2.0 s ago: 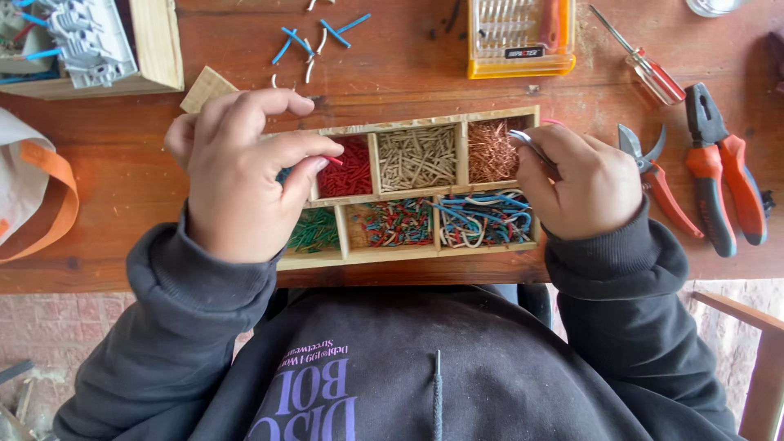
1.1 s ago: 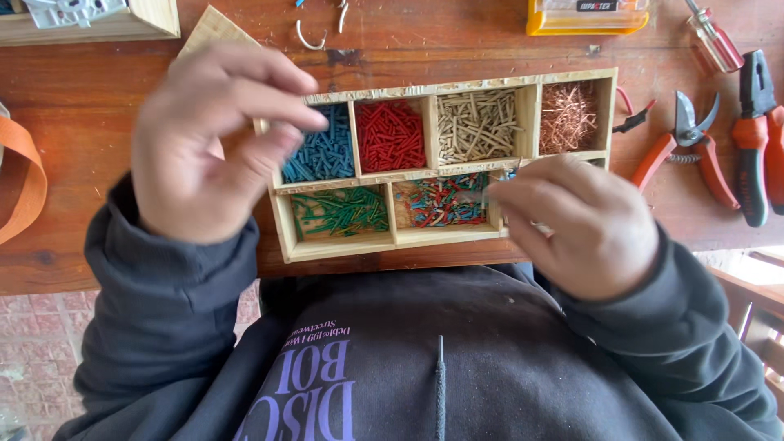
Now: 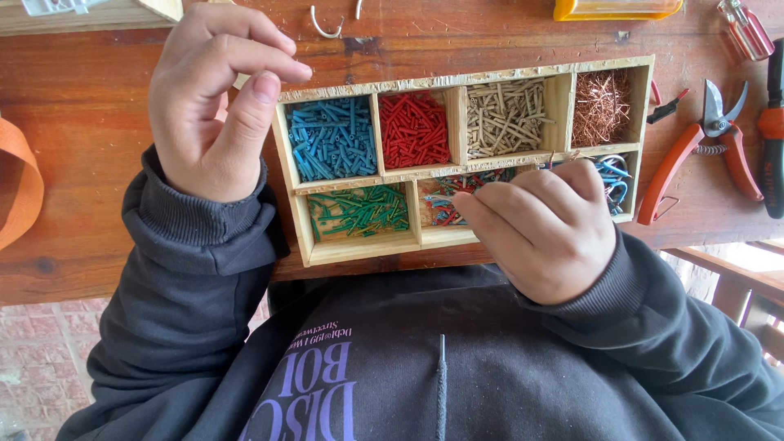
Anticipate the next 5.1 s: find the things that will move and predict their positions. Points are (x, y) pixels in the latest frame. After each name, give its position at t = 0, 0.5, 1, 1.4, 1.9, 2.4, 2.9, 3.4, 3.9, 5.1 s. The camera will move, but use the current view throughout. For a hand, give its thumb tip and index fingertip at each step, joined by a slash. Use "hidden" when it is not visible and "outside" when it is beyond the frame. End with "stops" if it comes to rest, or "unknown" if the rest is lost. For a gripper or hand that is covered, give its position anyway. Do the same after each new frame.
metal tweezers: (472, 196) (421, 190) (434, 180) (459, 199) (446, 194) (443, 192) (462, 217) (405, 188) (467, 211) (470, 206)
left hand: (268, 71)/(301, 79) (314, 97)/(329, 96) (312, 85)/(324, 85) (310, 75)/(322, 74) (308, 69)/(320, 73) (306, 68)/(321, 73) (307, 70)/(321, 74) (313, 78)/(325, 82) stops
right hand: (478, 204)/(461, 198) (445, 201)/(424, 193) (437, 186)/(439, 174) (461, 201)/(460, 196) (445, 195)/(448, 191) (446, 191)/(446, 187) (479, 233)/(469, 217) (412, 196)/(409, 182) (482, 217)/(464, 204) (478, 209)/(470, 204)

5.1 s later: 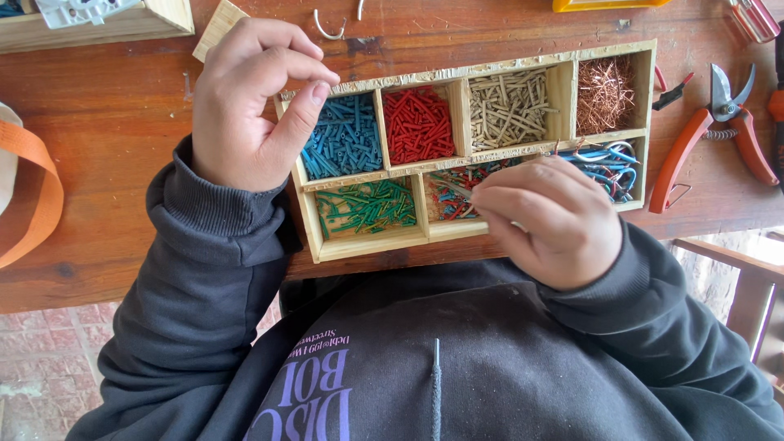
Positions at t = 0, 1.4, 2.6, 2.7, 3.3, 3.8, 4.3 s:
metal tweezers: (475, 198) (457, 187) (439, 174) (440, 174) (468, 197) (473, 197) (542, 216)
right hand: (483, 201)/(475, 197) (465, 189)/(462, 188) (445, 168)/(441, 169) (443, 166)/(436, 165) (480, 190)/(481, 200) (485, 194)/(485, 203) (559, 222)/(576, 217)

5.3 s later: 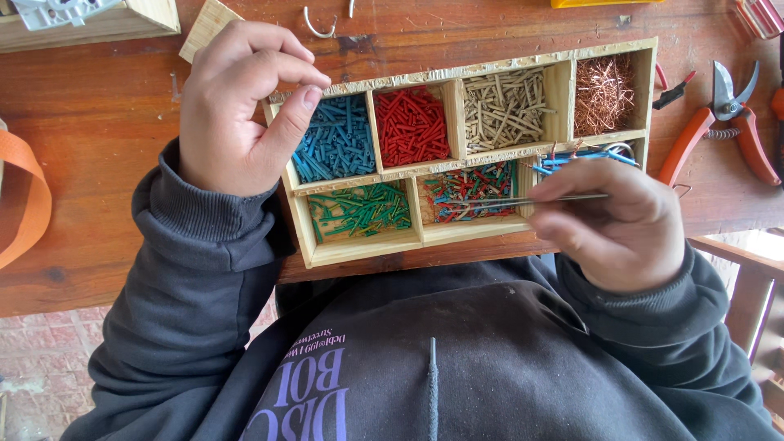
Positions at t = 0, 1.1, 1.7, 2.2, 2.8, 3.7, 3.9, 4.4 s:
metal tweezers: (529, 201) (452, 196) (466, 195) (458, 195) (511, 195) (554, 218) (552, 189) (602, 181)
short red wire snippet: hidden hidden hidden hidden hidden (489, 237) (480, 212) hidden
left hand: (311, 79)/(320, 82) (314, 82)/(323, 84) (313, 80)/(322, 83) (313, 80)/(322, 83) (314, 82)/(321, 82) (311, 80)/(319, 82) (367, 145)/(378, 137) (562, 172)/(546, 210)
right hand: (532, 223)/(541, 192) (455, 197)/(456, 192) (466, 195)/(465, 185) (461, 194)/(460, 187) (526, 189)/(537, 198) (617, 202)/(606, 201) (598, 165)/(580, 173) (635, 157)/(625, 172)

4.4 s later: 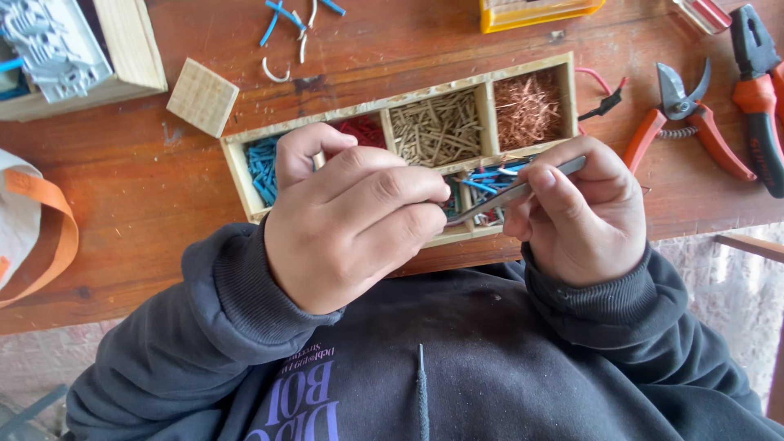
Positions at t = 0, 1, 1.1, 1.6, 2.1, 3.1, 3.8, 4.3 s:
metal tweezers: (514, 192) (696, 267) (702, 273) (665, 239) (652, 233) (605, 202) (613, 198) hidden
short red wire snippet: hidden hidden hidden hidden (604, 202) (605, 191) (618, 188) (616, 176)
left hand: (427, 192)/(431, 225) (610, 229)/(619, 230) (614, 225)/(623, 229) (621, 204)/(616, 206) (619, 189)/(617, 189) (624, 179)/(617, 179) (630, 181)/(625, 178) (623, 164)/(613, 172)
right hand: (537, 170)/(537, 183) (750, 276)/(769, 261) (752, 285)/(780, 270) (701, 257)/(735, 245) (676, 246)/(720, 241) (643, 209)/(611, 183) (661, 203)/(616, 193) (660, 195)/(609, 184)

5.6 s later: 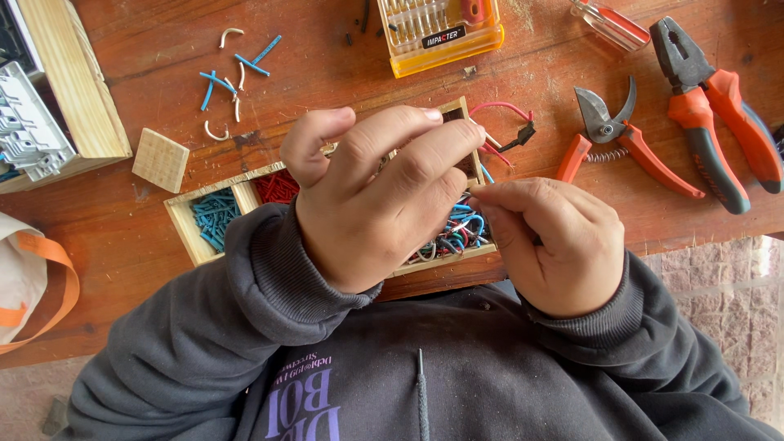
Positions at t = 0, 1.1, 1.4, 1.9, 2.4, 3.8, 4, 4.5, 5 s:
metal tweezers: (475, 196) hidden hidden hidden hidden (464, 186) (461, 183) (461, 178) hidden
short red wire snippet: (467, 195) hidden hidden hidden hidden hidden (434, 172) (447, 170) (447, 158)
left hand: (453, 149)/(471, 157) (449, 207)/(436, 185) (435, 191)/(430, 177) (461, 156)/(485, 163) (458, 134)/(455, 175) (430, 154)/(421, 154) (429, 159)/(421, 159) (444, 165)/(437, 157) (441, 158)/(434, 152)
right hand: (491, 200)/(479, 197) (490, 201)/(479, 190) (491, 211)/(467, 197) (488, 215)/(467, 195) (481, 193)/(471, 188) (460, 184)/(455, 175) (457, 178)/(452, 170) (460, 173)/(456, 170) (457, 165)/(457, 170)

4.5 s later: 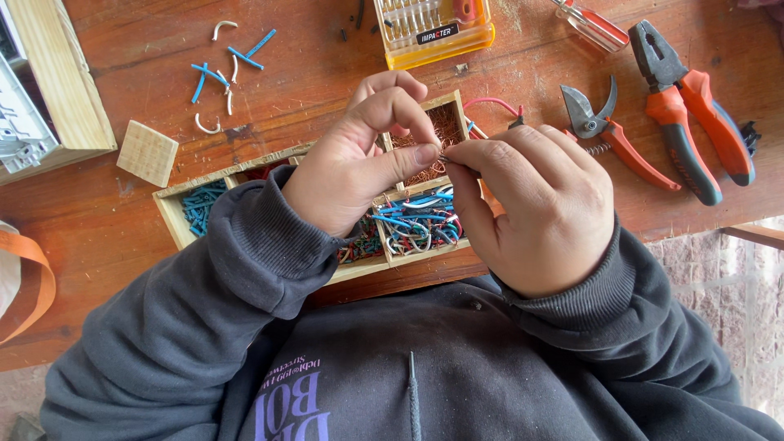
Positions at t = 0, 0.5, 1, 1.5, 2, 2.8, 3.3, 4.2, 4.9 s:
metal tweezers: (456, 163) hidden hidden hidden hidden (444, 146) (450, 152) (404, 225) (319, 249)
left hand: (438, 153)/(431, 144) (435, 146)/(429, 139) (433, 142)/(431, 135) (431, 142)/(429, 134) (435, 142)/(431, 138) (432, 141)/(429, 134) (403, 139)/(402, 139) (229, 190)/(211, 196) (154, 174)/(156, 176)
right hand: (454, 157)/(450, 155) (452, 149)/(452, 155) (452, 150)/(450, 157) (454, 148)/(454, 148) (453, 144)/(452, 150) (452, 145)/(455, 149) (456, 153)/(461, 156) (411, 224)/(406, 219) (317, 249)/(324, 242)

